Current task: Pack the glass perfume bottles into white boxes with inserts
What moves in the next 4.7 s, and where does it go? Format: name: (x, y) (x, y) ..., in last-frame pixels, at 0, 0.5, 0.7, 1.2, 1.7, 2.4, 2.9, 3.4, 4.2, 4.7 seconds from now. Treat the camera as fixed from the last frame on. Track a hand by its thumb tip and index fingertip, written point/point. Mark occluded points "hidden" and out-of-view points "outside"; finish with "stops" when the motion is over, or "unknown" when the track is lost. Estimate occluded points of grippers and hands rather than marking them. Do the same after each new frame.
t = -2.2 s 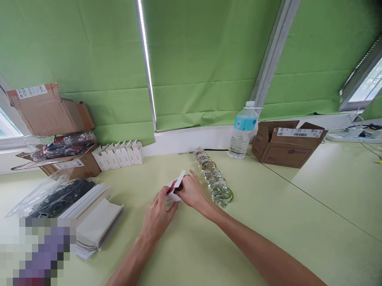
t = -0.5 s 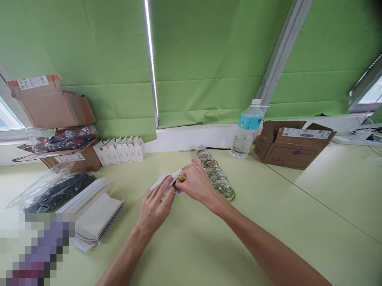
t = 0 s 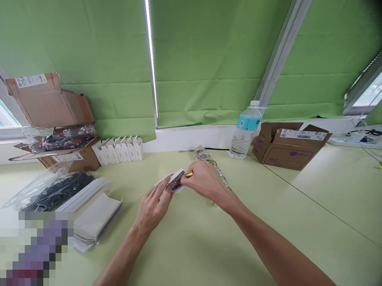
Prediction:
small white perfume box: (169, 183) (165, 179) (164, 178) (157, 180) stops
round glass perfume bottle: (177, 181) (180, 182) (184, 189) (178, 207) (176, 210) (180, 208) (179, 207) (175, 207) (181, 206) (194, 205)
gold bottle cap: (189, 174) (196, 172) (196, 177) (184, 195) (180, 197) (196, 187) (195, 217) (185, 198) (198, 219) (198, 219)
tiny gold spray nozzle: hidden hidden hidden hidden hidden (181, 196) (178, 197) (179, 197) (209, 216) (209, 224)
white folded card insert: (177, 176) (173, 177) (169, 176) (158, 171) stops
left hand: (169, 193)/(173, 189) (165, 192)/(171, 186) (159, 186)/(161, 177) (152, 178)/(145, 166) (156, 184)/(146, 168) (166, 192)/(160, 195) (181, 211)/(177, 205) (181, 212)/(176, 212) (183, 211)/(173, 214) unknown
right hand: (188, 178)/(189, 181) (194, 178)/(196, 180) (194, 185)/(197, 185) (187, 200)/(190, 199) (185, 202)/(187, 204) (197, 192)/(202, 195) (198, 222)/(199, 221) (178, 200)/(180, 201) (211, 215)/(208, 223) (209, 215)/(205, 205)

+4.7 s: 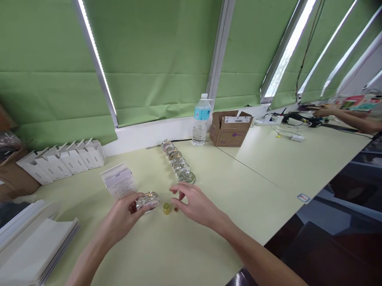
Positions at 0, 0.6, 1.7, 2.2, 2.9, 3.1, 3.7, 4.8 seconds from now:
round glass perfume bottle: (158, 198) (173, 191) (191, 191) (190, 192) (166, 194) (165, 193) (167, 193) (153, 167)
right hand: (173, 203)/(169, 195) (179, 195)/(177, 184) (198, 195)/(194, 184) (197, 194)/(195, 186) (174, 193)/(171, 190) (172, 192)/(170, 188) (185, 189)/(177, 182) (156, 171)/(157, 165)

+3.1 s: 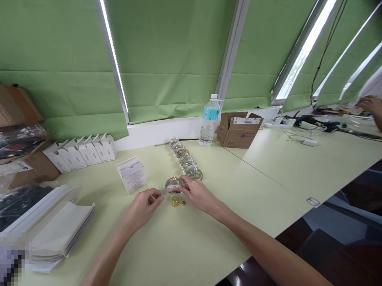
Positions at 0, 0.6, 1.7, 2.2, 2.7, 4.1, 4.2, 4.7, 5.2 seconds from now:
small white perfume box: (133, 175) (133, 175) (133, 175) (133, 175) (133, 175) (133, 175) (133, 175) (145, 177) (157, 186)
round glass perfume bottle: (174, 186) (175, 187) (162, 163) (160, 155) stops
gold bottle cap: (175, 201) (175, 201) (175, 201) (175, 201) (164, 166) (161, 161) stops
white folded card insert: (131, 168) (131, 168) (131, 168) (131, 168) (131, 168) (131, 168) (131, 168) (144, 165) (159, 174)
left hand: (164, 197)/(163, 201) (164, 196)/(162, 201) (162, 196)/(162, 200) (161, 195)/(161, 200) (158, 192)/(158, 198) (144, 183)/(141, 182) (133, 178)/(121, 172) (144, 181)/(143, 174) (156, 187)/(157, 176)
right hand: (181, 186)/(178, 182) (193, 183)/(185, 177) (165, 166)/(166, 161) (163, 157)/(163, 154) (170, 176)/(165, 178) (168, 187)/(171, 195) (168, 187)/(170, 195) (170, 177)/(167, 179) (167, 178)/(162, 173)

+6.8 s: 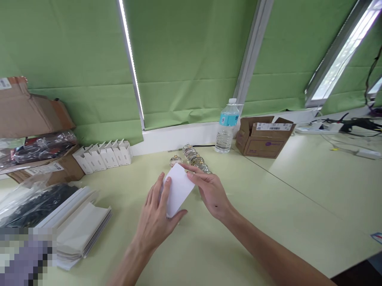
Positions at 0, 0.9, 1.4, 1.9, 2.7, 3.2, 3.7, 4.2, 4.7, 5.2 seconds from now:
small white perfume box: (164, 211) (164, 211) (164, 211) (164, 211) (164, 211) (170, 206) (150, 175) (131, 155) stops
white folded card insert: (178, 189) (157, 190) (76, 208) (55, 210) (78, 215) (85, 221) stops
left hand: (181, 209)/(170, 180) (149, 194)/(146, 177) (69, 216)/(65, 200) (44, 224)/(42, 206) (61, 232)/(67, 217) (161, 207)/(161, 204) (151, 187)/(146, 182) (137, 162)/(131, 165) (138, 158)/(131, 164) (141, 166)/(140, 173)
right hand: (191, 174)/(186, 184) (179, 188)/(175, 185) (176, 194)/(172, 194) (175, 197)/(169, 201) (174, 203)/(168, 205) (177, 202)/(186, 213) (179, 201)/(173, 195) (177, 210)/(175, 217) (176, 214)/(175, 221) (177, 210)/(179, 219)

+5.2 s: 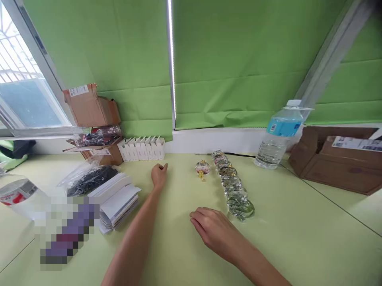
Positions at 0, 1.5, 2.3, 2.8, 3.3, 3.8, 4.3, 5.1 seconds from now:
left hand: (167, 165)/(165, 171) (72, 248)/(57, 234) (71, 252)/(67, 241) (70, 253)/(68, 242) (70, 252)/(67, 241) (72, 250)/(52, 235) (71, 249)/(52, 235) (134, 243)/(134, 218)

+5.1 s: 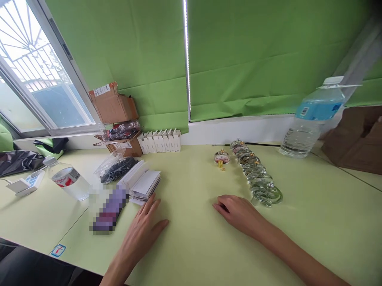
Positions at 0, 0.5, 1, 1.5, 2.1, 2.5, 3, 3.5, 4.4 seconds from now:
stack of white card inserts: (145, 188) (146, 186) (146, 186) (141, 180) stops
left hand: (164, 220)/(161, 200) (117, 214)/(96, 205) (119, 210)/(106, 202) (158, 200)/(156, 190) (188, 186)/(188, 191) (188, 189)/(187, 194) (185, 189)/(180, 187) (189, 177)/(183, 174) (197, 171)/(197, 174)

